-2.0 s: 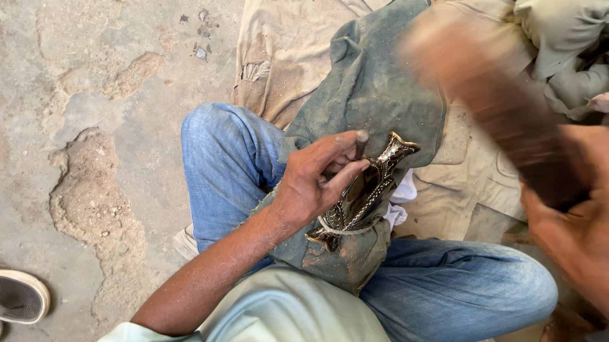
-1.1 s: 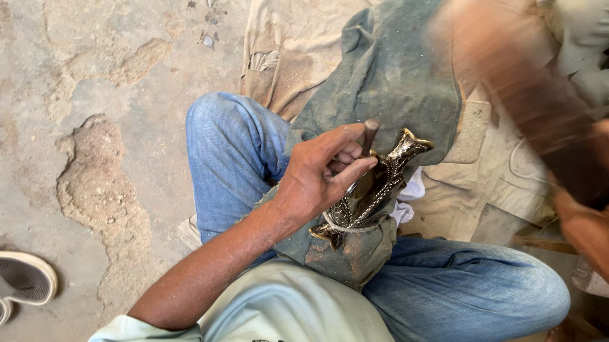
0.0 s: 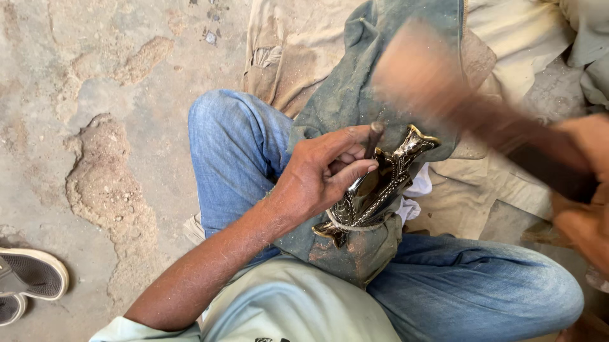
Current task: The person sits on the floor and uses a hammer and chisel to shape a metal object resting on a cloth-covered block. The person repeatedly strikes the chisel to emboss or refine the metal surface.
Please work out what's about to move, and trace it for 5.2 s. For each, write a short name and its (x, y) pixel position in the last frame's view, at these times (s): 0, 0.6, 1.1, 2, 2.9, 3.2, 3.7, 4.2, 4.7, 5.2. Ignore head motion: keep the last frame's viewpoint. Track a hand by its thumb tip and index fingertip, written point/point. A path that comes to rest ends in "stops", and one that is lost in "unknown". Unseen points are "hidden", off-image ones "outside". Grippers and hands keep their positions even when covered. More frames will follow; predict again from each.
wooden mallet stick: (490, 122) (546, 98) (492, 156) (495, 150) (504, 142) (496, 160) (511, 206) (477, 205) (457, 192) (454, 191)
small metal chisel: (373, 143) (372, 150) (373, 153) (370, 149) (367, 157) (371, 168) (424, 132) (417, 144) stops
left hand: (371, 170)/(374, 128) (370, 175)/(368, 140) (370, 175)/(372, 136) (366, 177)/(375, 137) (361, 181)/(369, 149) (372, 183)/(381, 154) (407, 155)/(435, 115) (400, 163)/(432, 132) (395, 161)/(428, 127) (400, 156)/(431, 126)
right hand: (532, 173)/(527, 142) (528, 181)/(521, 143) (516, 206)/(521, 191) (512, 210)/(520, 196) (524, 215)/(536, 196) (533, 215)/(550, 173) (464, 245)/(483, 215) (446, 239)/(461, 226) (453, 239)/(464, 218) (448, 238)/(463, 229)

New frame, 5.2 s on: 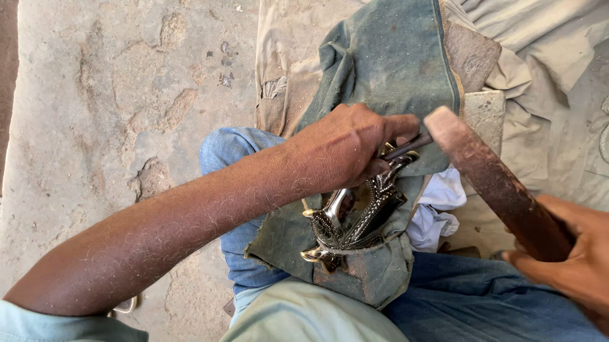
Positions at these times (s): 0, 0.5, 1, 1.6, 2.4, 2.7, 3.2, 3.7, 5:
wooden mallet stick: (502, 190) (548, 166) (602, 208) (562, 169) outside (553, 181) (555, 302) (532, 310) (554, 331)
small metal chisel: (406, 148) (402, 143) (399, 146) (392, 146) (409, 138) (401, 152) (368, 198) (402, 232) (402, 244)
left hand: (388, 166)/(416, 128) (379, 167)/(403, 128) (379, 171)/(400, 133) (375, 173)/(391, 134) (387, 169)/(415, 122) (383, 175)/(409, 133) (357, 223)/(372, 195) (378, 239)/(419, 223) (377, 250)/(419, 237)
right hand: (501, 249)/(522, 237) (520, 245)/(533, 223) (528, 240)/(547, 214) (557, 248)/(572, 226) (551, 234)/(581, 206) (530, 260)/(555, 240) (540, 300)/(567, 252) outside/(475, 324) (451, 341)/(484, 327)

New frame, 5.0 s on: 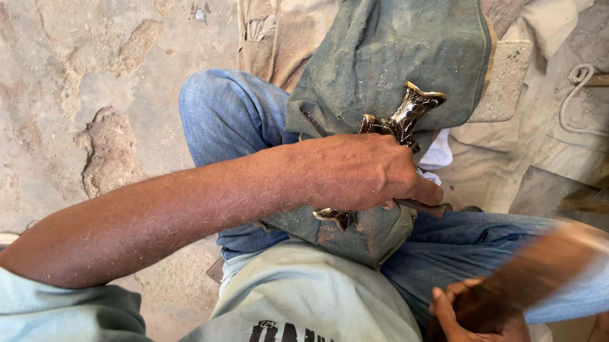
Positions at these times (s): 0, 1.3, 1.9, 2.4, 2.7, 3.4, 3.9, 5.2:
wooden mallet stick: (523, 280) (501, 263) (546, 286) (482, 256) (557, 290) (506, 257) (527, 251) (573, 235)
small metal chisel: (421, 207) (420, 206) (420, 204) (415, 201) (417, 202) (415, 198) (408, 189) (395, 177)
left hand: (393, 213)/(439, 200) (391, 211)/(438, 198) (394, 212)/(434, 200) (392, 212)/(440, 199) (390, 210)/(439, 198) (388, 213)/(431, 194) (382, 204)/(424, 185) (370, 195)/(415, 167)
right hand: (433, 293)/(464, 280) (445, 296)/(467, 284) (450, 294)/(475, 278) (452, 284)/(479, 271) (454, 283)/(475, 279) (469, 287)/(492, 276) (481, 282)/(506, 276) (530, 277)/(563, 270)

